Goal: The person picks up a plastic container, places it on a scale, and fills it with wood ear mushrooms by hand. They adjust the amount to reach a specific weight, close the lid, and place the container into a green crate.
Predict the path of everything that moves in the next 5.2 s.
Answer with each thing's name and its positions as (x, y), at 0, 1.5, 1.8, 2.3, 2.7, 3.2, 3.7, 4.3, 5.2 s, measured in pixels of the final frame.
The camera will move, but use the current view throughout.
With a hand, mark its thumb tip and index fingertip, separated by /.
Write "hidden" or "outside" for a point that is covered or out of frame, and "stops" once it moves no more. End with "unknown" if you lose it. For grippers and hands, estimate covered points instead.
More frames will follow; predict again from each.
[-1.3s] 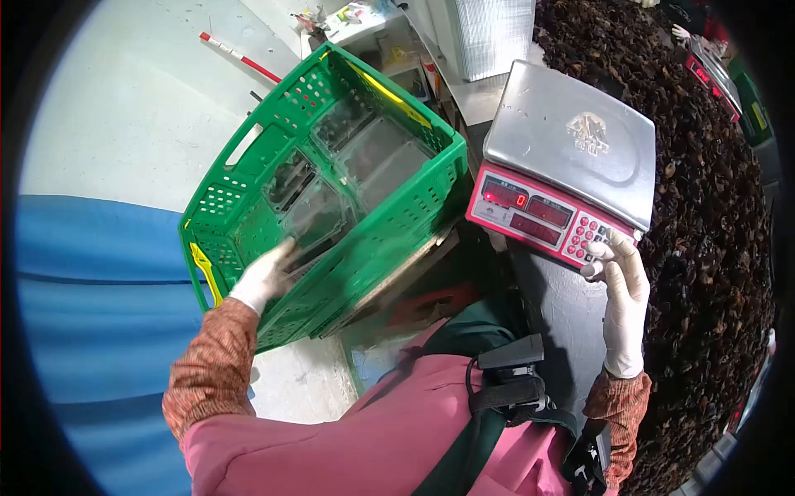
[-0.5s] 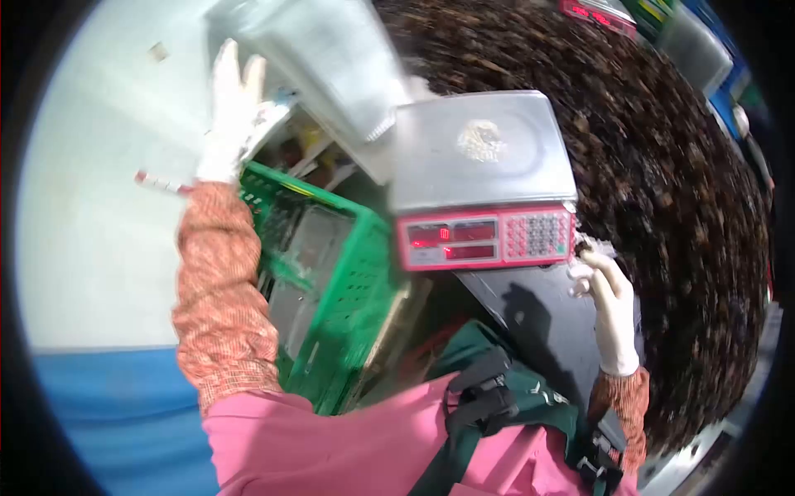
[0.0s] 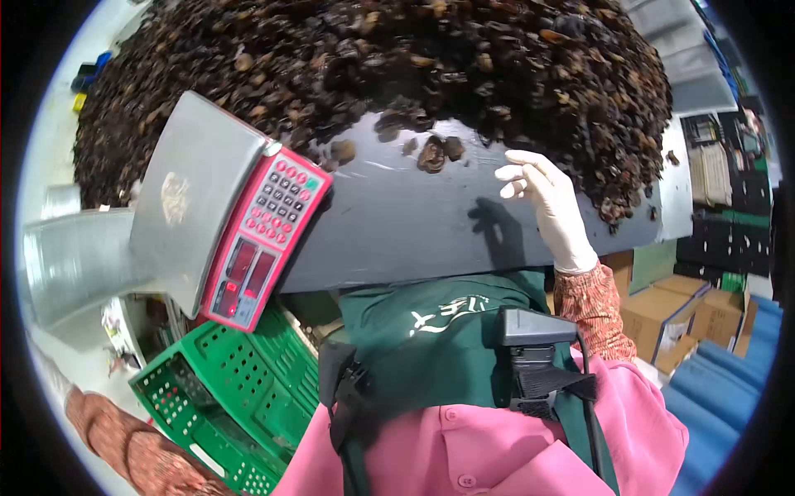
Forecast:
handful of wood ear mushrooms: hidden hidden (411, 200) (412, 211) (408, 217) (408, 214) (408, 217) (419, 230) (441, 228)
left hand: (53, 285)/(51, 282) (414, 224)/(416, 203) (421, 219)/(396, 180) (415, 223)/(402, 192) (426, 232)/(392, 182) (426, 227)/(391, 180) (422, 231)/(403, 184) (425, 243)/(426, 202) (442, 241)/(448, 199)
right hand: (525, 166)/(507, 156) (427, 127)/(432, 123) (438, 179)/(427, 174) (425, 130)/(427, 134) (428, 129)/(431, 115) (393, 148)/(381, 134) (565, 238)/(565, 233) (589, 247)/(600, 231) (525, 201)/(533, 187)

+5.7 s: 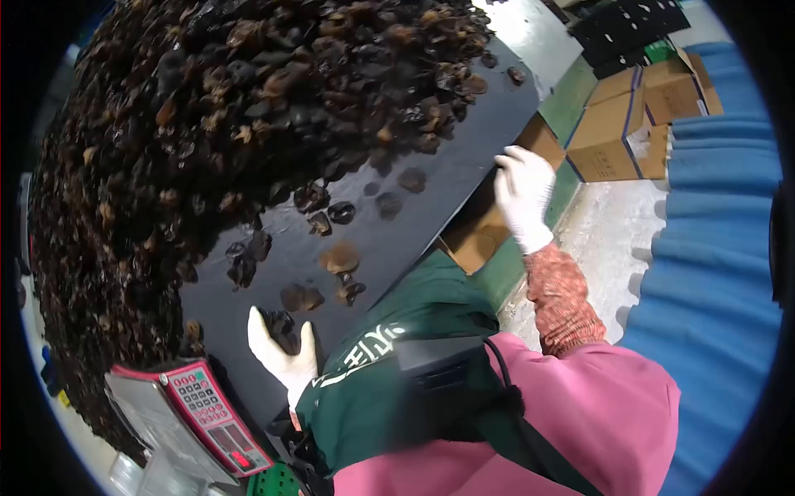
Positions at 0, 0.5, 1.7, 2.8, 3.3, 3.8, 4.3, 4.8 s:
handful of wood ear mushrooms: (282, 330) (285, 328) (280, 320) (296, 323) (293, 319) (292, 317) (280, 318) (185, 380)
left hand: (307, 329)/(256, 311) (319, 328)/(251, 313) (299, 326)/(234, 318) (302, 339)/(245, 318) (304, 343)/(243, 314) (306, 352)/(234, 323) (289, 343)/(232, 313) (200, 410)/(152, 400)
right hand: (503, 170)/(501, 159) (373, 253)/(361, 220) (246, 260)/(226, 245) (293, 264)/(270, 250) (295, 252)/(286, 245) (418, 218)/(399, 195) (291, 325)/(248, 300) (187, 399)/(158, 398)

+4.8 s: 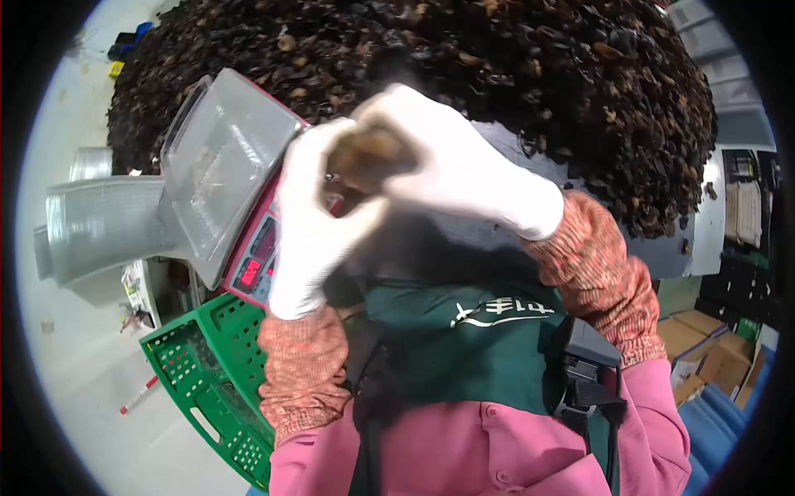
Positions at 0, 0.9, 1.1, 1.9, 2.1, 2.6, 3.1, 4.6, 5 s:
handful of wood ear mushrooms: (369, 159) (217, 193) (215, 183) stops
handful of wood ear mushrooms: hidden hidden hidden hidden hidden hidden (480, 221) (478, 216) (454, 217)
left hand: (377, 195)/(348, 123) (222, 221)/(188, 198) (212, 224)/(186, 204) (450, 216)/(424, 156) (461, 224)/(421, 165) (450, 231)/(411, 172) (409, 251)/(392, 211) (452, 208)/(457, 185) (420, 242)/(424, 218)
right hand: (386, 171)/(363, 131) (183, 159)/(175, 139) (298, 39)/(293, 27) (583, 34)/(600, 14) (514, 101)/(516, 70) (518, 233)/(503, 210) (574, 223)/(569, 205) (543, 243)/(543, 228) (522, 163)/(532, 129)

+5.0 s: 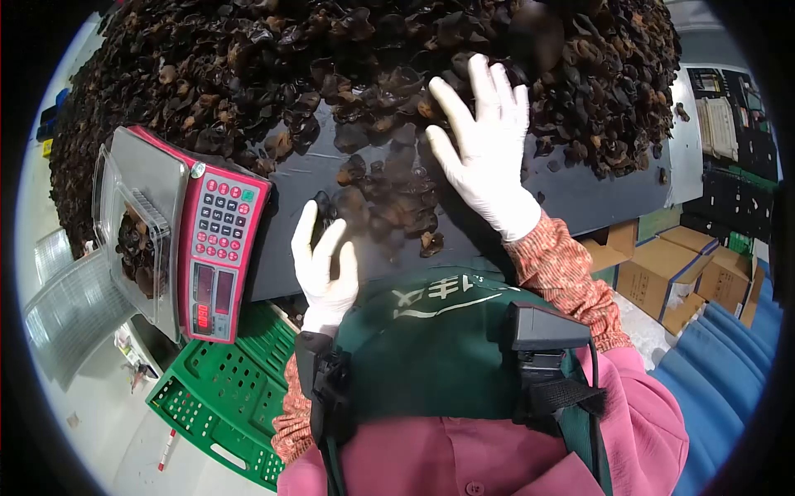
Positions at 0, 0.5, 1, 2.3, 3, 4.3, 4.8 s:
handful of wood ear mushrooms: (379, 205) (371, 201) (371, 209) (261, 203) (119, 264) (103, 294) (112, 276)
left hand: (346, 244)/(339, 220) (333, 230)/(303, 196) (380, 245)/(341, 189) (301, 242)/(227, 168) (157, 264)/(107, 261) (152, 318)/(151, 308) (152, 320)/(168, 308)
right hand: (437, 129)/(439, 85) (417, 251)/(393, 235) (407, 246)/(395, 206) (306, 211)/(255, 165) (158, 211)/(131, 213) (96, 231)/(84, 234) (67, 131)/(73, 150)

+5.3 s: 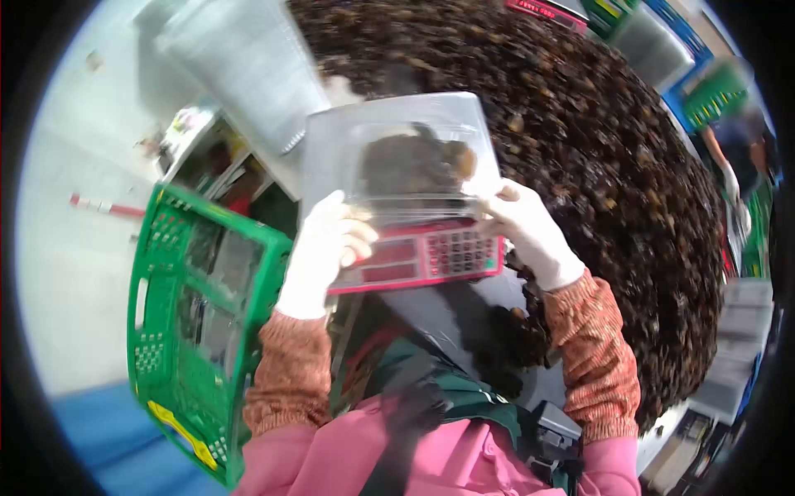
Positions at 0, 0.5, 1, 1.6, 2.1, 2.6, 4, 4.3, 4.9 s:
clear plastic clamshell container: (416, 167) (394, 196) (149, 315) (182, 368) (176, 379) hidden hidden hidden hidden
handful of wood ear mushrooms: (411, 166) (395, 195) (145, 321) hidden hidden hidden hidden hidden hidden
left hand: (342, 205)/(363, 215) (355, 235)/(371, 245) (169, 341)/(186, 317) (199, 354)/(209, 356) (261, 354)/(245, 323) (134, 57)/(120, 30) (375, 208)/(384, 185) (460, 345)/(504, 309) (488, 368)/(515, 308)
right hand: (480, 197)/(476, 199) (483, 227)/(487, 222) (269, 381)/(244, 326) (472, 298)/(462, 277) (489, 315)/(475, 302) (531, 331)/(518, 315) (502, 387)/(514, 374) (545, 366)/(563, 351) (572, 313)/(592, 300)

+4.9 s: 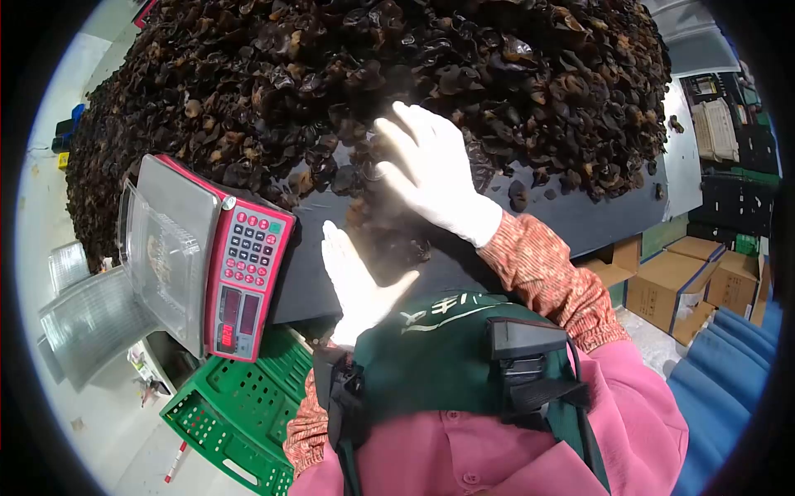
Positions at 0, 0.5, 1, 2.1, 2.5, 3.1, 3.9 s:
handful of wood ear mushrooms: (388, 229) (371, 235) (389, 220) (161, 262) (166, 270) (173, 265) (173, 279)
small clump of wood ear mushrooms: hidden hidden hidden hidden hidden (338, 188) (410, 177)
left hand: (408, 275)/(337, 228) (394, 272)/(346, 213) (385, 263)/(343, 180) (177, 283)/(113, 254) (167, 312)/(128, 296) (199, 310)/(189, 305) (232, 306)/(218, 295)
right hand: (386, 164)/(388, 128) (404, 283)/(379, 260) (425, 265)/(402, 177) (171, 252)/(125, 234) (143, 251)/(125, 226) (349, 170)/(339, 152) (419, 199)/(411, 179)

